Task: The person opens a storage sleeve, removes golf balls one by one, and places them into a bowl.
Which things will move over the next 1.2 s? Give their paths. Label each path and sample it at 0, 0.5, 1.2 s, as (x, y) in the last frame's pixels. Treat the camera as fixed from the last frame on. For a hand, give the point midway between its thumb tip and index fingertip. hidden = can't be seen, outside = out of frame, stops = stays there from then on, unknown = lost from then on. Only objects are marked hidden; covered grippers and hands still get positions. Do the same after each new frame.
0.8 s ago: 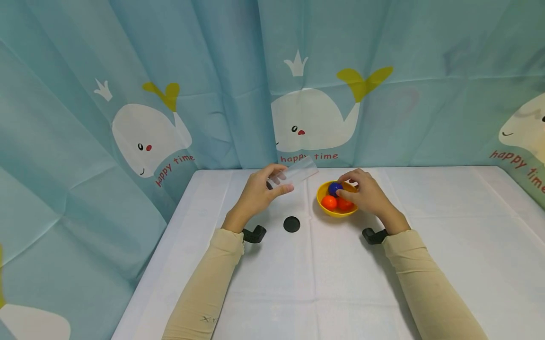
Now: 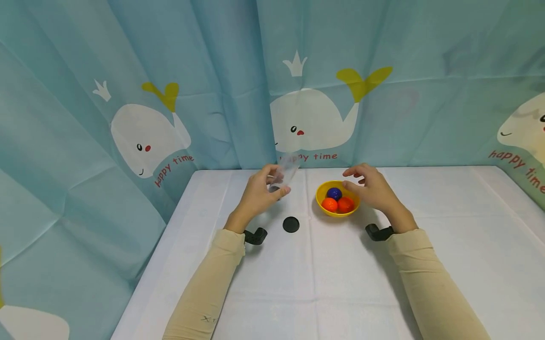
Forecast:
clear plastic storage sleeve: (286, 174) (283, 184) (281, 190)
left hand: (286, 179) (287, 189) (286, 192)
right hand: (345, 180) (350, 174) (356, 172)

